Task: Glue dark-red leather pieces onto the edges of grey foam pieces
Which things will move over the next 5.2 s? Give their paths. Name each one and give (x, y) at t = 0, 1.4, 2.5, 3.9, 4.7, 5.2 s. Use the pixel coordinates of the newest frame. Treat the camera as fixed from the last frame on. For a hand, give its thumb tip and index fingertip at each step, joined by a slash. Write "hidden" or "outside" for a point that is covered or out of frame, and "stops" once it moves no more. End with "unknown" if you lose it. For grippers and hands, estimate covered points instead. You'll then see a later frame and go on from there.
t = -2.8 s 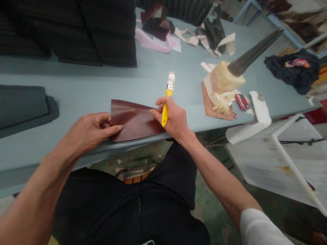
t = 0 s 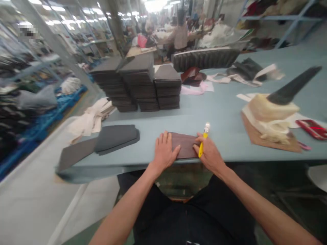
yellow-handled glue brush: (204, 140) (221, 141) (226, 143) (224, 132) (223, 131) (222, 128)
dark-red leather piece with grey foam backing: (183, 146) (184, 145) (183, 145) (187, 139) stops
left hand: (176, 146)/(168, 134) (202, 155)/(195, 135) (202, 156)/(196, 136) (196, 151)/(190, 131) (197, 149)/(192, 130) (175, 150)/(176, 137)
right hand: (192, 146)/(192, 142) (215, 148)/(213, 139) (212, 145)/(215, 143) (211, 133)/(216, 131) (210, 135)/(212, 130) (208, 132)/(212, 127)

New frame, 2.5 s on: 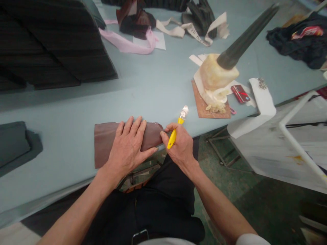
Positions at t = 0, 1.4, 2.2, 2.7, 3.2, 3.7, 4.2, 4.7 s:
yellow-handled glue brush: (177, 127) (174, 115) (172, 114) (169, 115) (161, 115) hidden (86, 79) (100, 100)
dark-red leather piece with grey foam backing: (128, 142) (129, 134) (130, 133) (127, 134) (114, 133) (58, 85) (36, 123) (13, 156)
left hand: (153, 147)/(145, 122) (146, 144)/(136, 117) (146, 142)/(138, 116) (115, 154)/(110, 137) (81, 152)/(87, 140) (38, 120)/(39, 105) (18, 155)/(27, 147) outside/(5, 165)
right hand: (163, 132)/(166, 129) (160, 120)/(165, 115) (159, 122)/(161, 115) (153, 123)/(157, 113) (139, 123)/(149, 115) unknown

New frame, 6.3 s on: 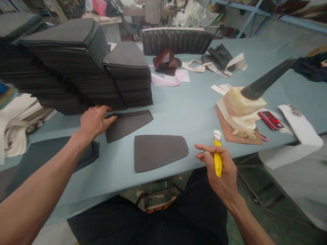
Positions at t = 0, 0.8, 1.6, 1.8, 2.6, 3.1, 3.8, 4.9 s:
yellow-handled glue brush: (218, 154) (195, 145) (197, 155) (197, 154) (185, 150) (163, 145) (148, 148) (175, 151)
grey foam piece: (159, 152) (161, 150) (160, 159) (160, 159) (160, 159) (157, 161) (155, 165) (159, 160)
left hand: (117, 116)/(113, 112) (148, 153)/(148, 146) (148, 163)/(147, 157) stops
right hand: (204, 152)/(206, 153) (183, 150)/(183, 147) (183, 161)/(184, 158) (183, 161)/(185, 156) (190, 149)/(178, 144) (156, 146)/(154, 146) (141, 150)/(141, 152) (169, 153)/(167, 154)

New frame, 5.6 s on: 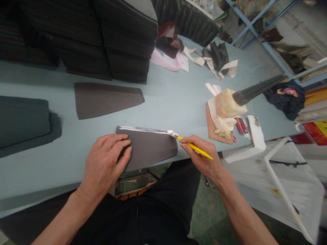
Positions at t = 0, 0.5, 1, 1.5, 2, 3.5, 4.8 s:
yellow-handled glue brush: (189, 144) (198, 152) (145, 195) (140, 189) (162, 174) (201, 158) (210, 157)
left hand: (128, 149)/(130, 144) (129, 149)/(131, 143) (120, 149)/(130, 146) (122, 151)/(130, 147) (121, 151)/(128, 146) stops
right hand: (182, 144)/(179, 144) (192, 152)/(189, 153) (132, 201)/(130, 201) (129, 195)/(128, 193) (152, 174)/(150, 178) (196, 153)/(193, 158) (205, 150)/(201, 154)

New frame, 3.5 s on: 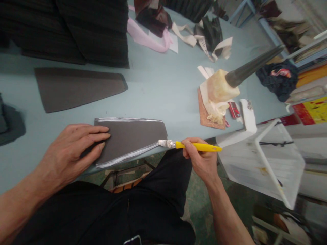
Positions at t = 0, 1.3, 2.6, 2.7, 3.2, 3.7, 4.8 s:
yellow-handled glue brush: (189, 146) (198, 144) (159, 118) (157, 119) (157, 121) (164, 123) (147, 121)
right hand: (184, 141)/(181, 146) (192, 137)/(190, 142) (150, 110)/(152, 116) (149, 113)/(150, 117) (148, 117)/(149, 121) (156, 119)/(156, 123) (137, 116)/(138, 120)

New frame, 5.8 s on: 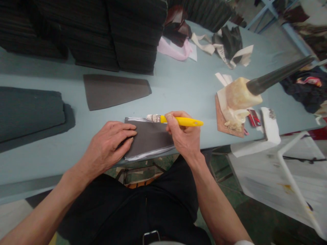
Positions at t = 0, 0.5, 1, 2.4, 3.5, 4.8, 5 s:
yellow-handled glue brush: (174, 120) (176, 121) (188, 123) (197, 122) (193, 125) (201, 124) (199, 126)
right hand: (167, 115)/(164, 119) (169, 115)/(168, 120) (181, 117)/(179, 121) (189, 116)/(188, 120) (184, 117)/(183, 123) (193, 117)/(191, 122) (191, 118)/(189, 124)

